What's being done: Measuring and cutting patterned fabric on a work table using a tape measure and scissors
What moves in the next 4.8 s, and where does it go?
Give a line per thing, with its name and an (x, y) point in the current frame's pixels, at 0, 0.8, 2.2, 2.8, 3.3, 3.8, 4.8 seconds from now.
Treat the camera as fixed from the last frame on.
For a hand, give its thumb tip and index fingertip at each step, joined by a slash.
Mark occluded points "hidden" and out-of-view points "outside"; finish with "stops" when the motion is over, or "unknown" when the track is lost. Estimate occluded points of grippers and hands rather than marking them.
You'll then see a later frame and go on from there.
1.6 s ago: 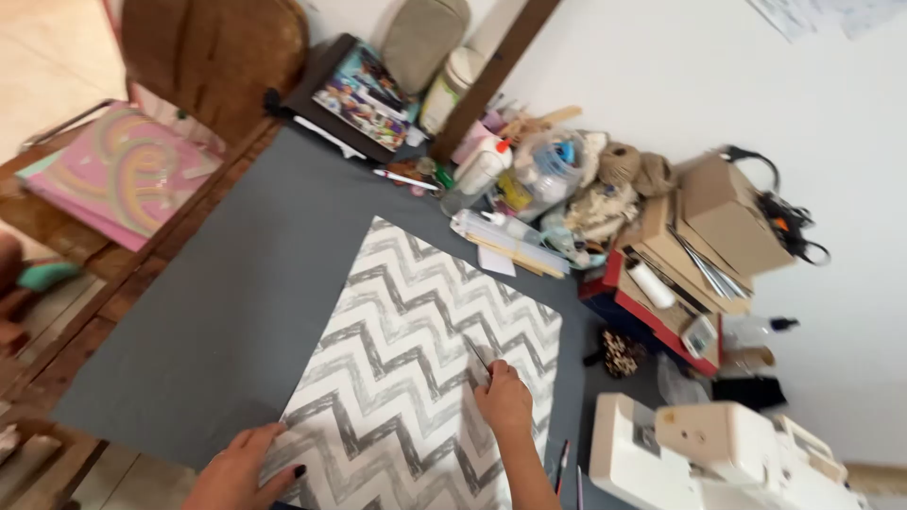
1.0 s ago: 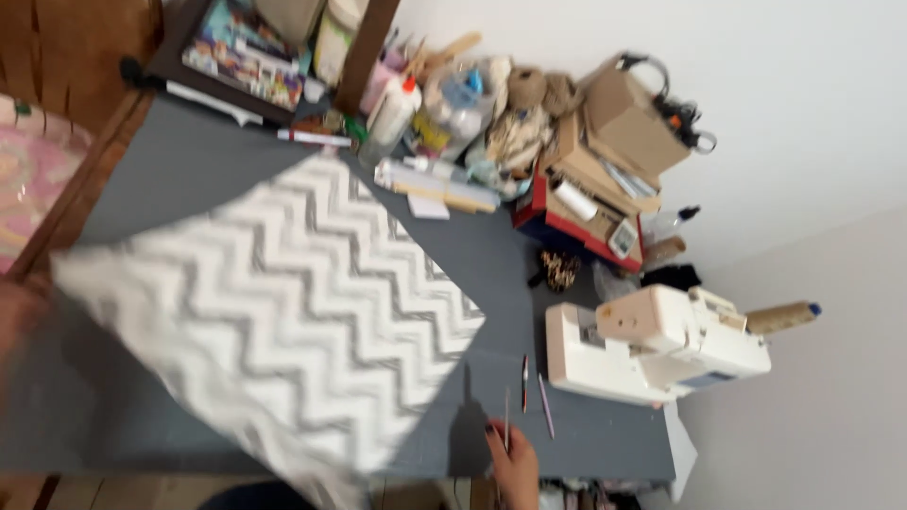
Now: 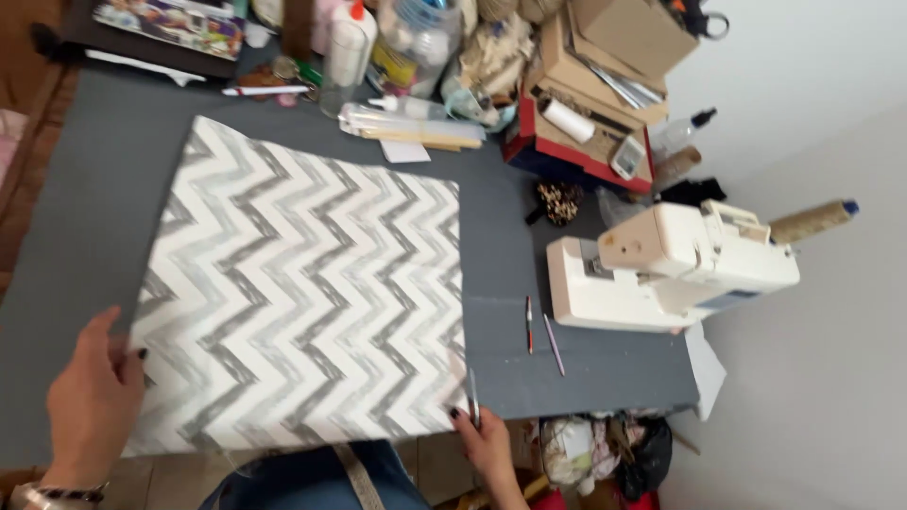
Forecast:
grey and white chevron fabric piece: (305, 295) (297, 289) (312, 288) (299, 306) (309, 299) (317, 304) (329, 289)
metal scissors: (472, 397) (475, 422) outside outside outside outside (444, 477)
left hand: (128, 357)/(109, 310) (393, 424)/(403, 407) (396, 440)/(409, 425) (434, 438)/(434, 435) (440, 434)/(435, 437) (443, 432)/(435, 434) (428, 432)/(437, 433)
right hand: (458, 413)/(464, 430) (442, 425)/(452, 413) outside unknown

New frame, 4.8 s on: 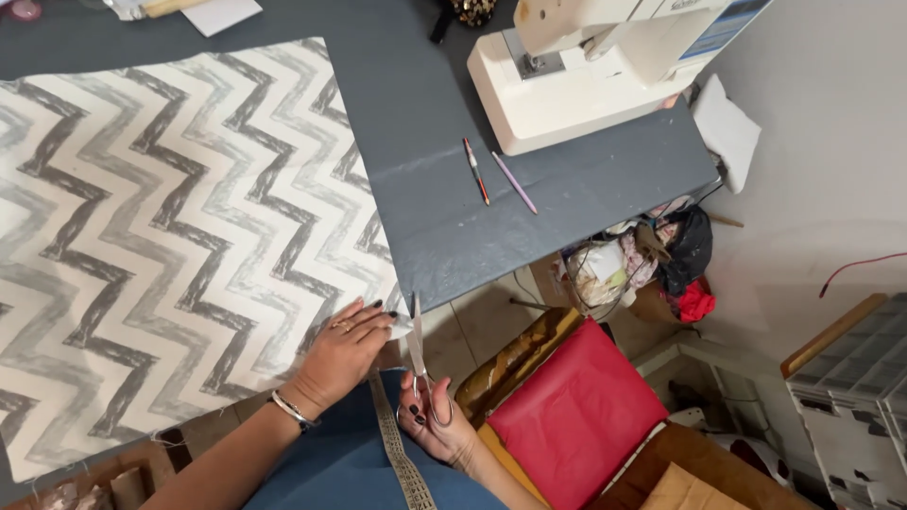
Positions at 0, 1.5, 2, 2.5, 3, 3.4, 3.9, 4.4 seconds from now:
grey and white chevron fabric piece: (177, 234) (170, 232) (164, 243) (170, 253) (205, 240) (196, 313) (164, 304) (167, 275)
metal scissors: (421, 368) (419, 346) (416, 328) (423, 327) (447, 300) (446, 316) (435, 320) (427, 309)
left hand: (379, 336)/(391, 333) (381, 344)/(380, 345) (378, 347)/(380, 344) (344, 363)/(339, 337) (63, 392)/(57, 407) (139, 489)/(125, 482) (272, 411)/(276, 401) unknown
right hand: (445, 378)/(404, 387) (447, 349)/(414, 366) (451, 332)/(412, 353) (449, 326)/(416, 341) (468, 294)/(436, 305) (469, 314)/(453, 341) (461, 315)/(446, 344) (469, 312)/(445, 342)

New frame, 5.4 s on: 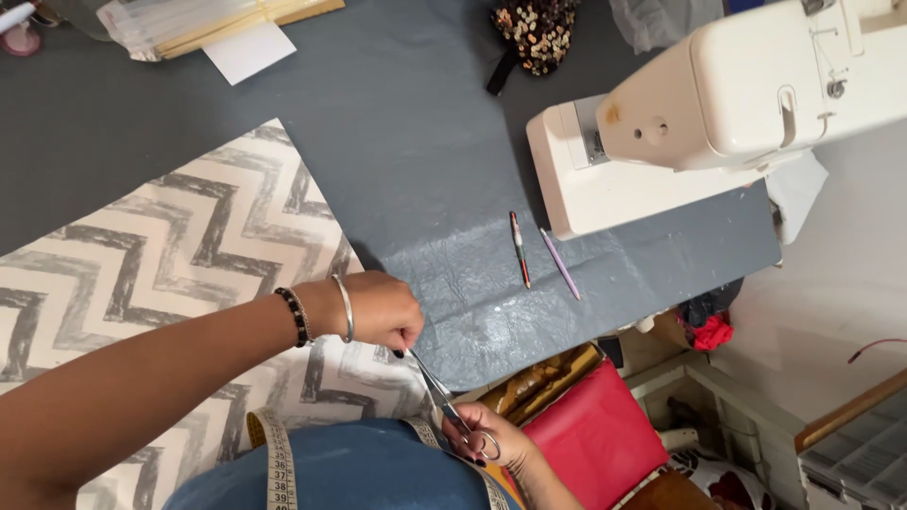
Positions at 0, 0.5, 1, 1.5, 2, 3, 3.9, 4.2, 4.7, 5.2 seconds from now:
grey and white chevron fabric piece: (198, 297) (203, 343) (211, 347) (169, 352) (158, 364) (118, 359) (119, 354) (117, 335) (95, 349) (71, 362)
metal scissors: (446, 404) (433, 395) (425, 386) (408, 372) (391, 362) (369, 325) (356, 287) (344, 266) (298, 251) (287, 225)
left hand: (401, 344)/(394, 348) (372, 327)/(367, 321) (353, 305)/(355, 291) (314, 279)/(304, 269) (292, 260)/(285, 247) (208, 185)/(206, 172) (215, 174)/(230, 148) (214, 183)/(222, 154) (211, 174)/(109, 141) (204, 184)/(150, 178)
right hand: (461, 445)/(461, 442) (463, 429)/(448, 438) (461, 419)/(441, 422) (448, 398)/(425, 412) (435, 390)/(412, 394) (408, 368)/(385, 349) (391, 327)/(387, 330) (380, 292)/(387, 302) (352, 291)/(358, 298) (340, 252)/(340, 263)

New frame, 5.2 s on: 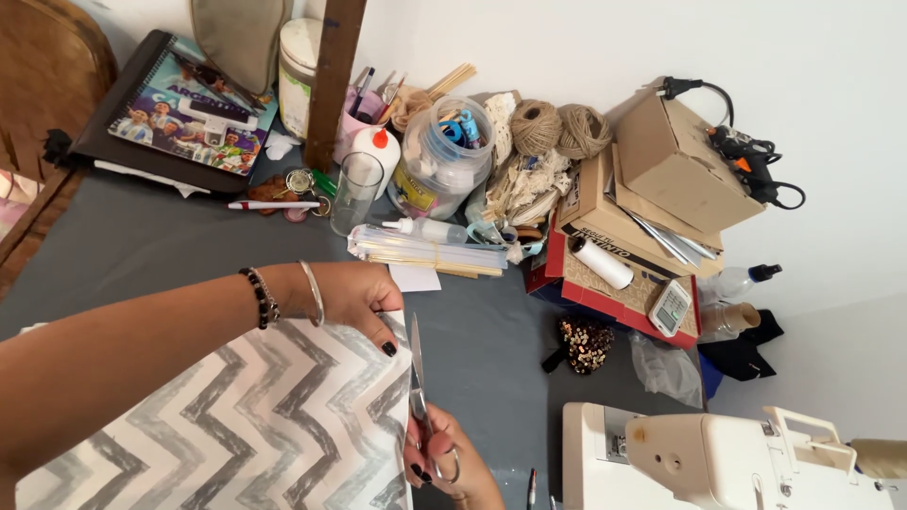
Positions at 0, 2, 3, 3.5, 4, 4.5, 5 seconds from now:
grey and white chevron fabric piece: (241, 432) (181, 459) (202, 398) (120, 441) outside outside (198, 490)
metal scissors: (419, 399) (481, 404) stops
left hand: (394, 351)/(366, 332) outside outside outside outside (251, 292)/(241, 247) (358, 427)/(379, 372)
right hand: (444, 436)/(415, 442) (393, 440)/(413, 436) outside (318, 506)/outside outside outside outside

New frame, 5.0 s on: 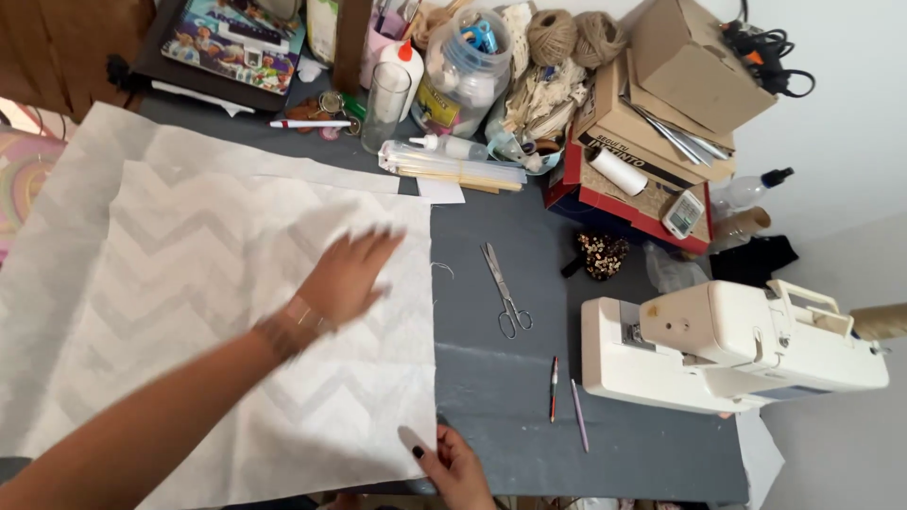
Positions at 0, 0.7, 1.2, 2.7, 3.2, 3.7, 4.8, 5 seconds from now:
grey and white chevron fabric piece: (248, 333) (255, 322) (255, 322) (284, 333) (253, 343) stops
grey and white chevron fabric piece: (71, 213) (71, 213) (71, 213) outside outside outside (281, 320) (265, 295)
left hand: (385, 293)/(402, 240) (391, 486)/(404, 444) (388, 463)/(393, 450) (27, 280)/(25, 261) unknown
right hand: (419, 449)/(422, 429) (497, 324)/(504, 294) (436, 419)/(412, 381) (469, 383)/(488, 367) (433, 369)/(455, 356) (369, 401)/(354, 378) (424, 426)/(455, 394) (420, 406)/(447, 375)

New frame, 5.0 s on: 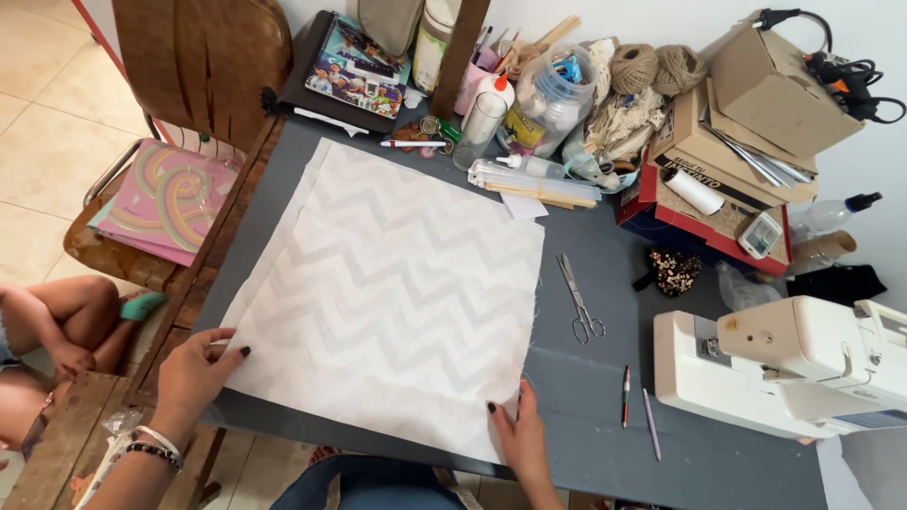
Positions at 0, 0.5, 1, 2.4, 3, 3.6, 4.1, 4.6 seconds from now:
grey and white chevron fabric piece: (397, 290) (386, 284) (381, 281) (382, 284) (366, 298) (332, 307) (353, 327) (377, 315)
left hand: (242, 351)/(233, 338) (229, 338)/(226, 341) (231, 339)/(223, 348) (232, 360)/(218, 352) (204, 393)/(201, 384) (292, 420)/(264, 383) (242, 389)/(234, 357) (247, 352)/(249, 316)
right hand: (496, 408)/(520, 381) (493, 388)/(508, 375) (488, 391)/(510, 378) (504, 423)/(511, 415) (490, 432)/(495, 425) (354, 459)/(354, 436) (504, 429)/(513, 418) (507, 445)/(518, 431)

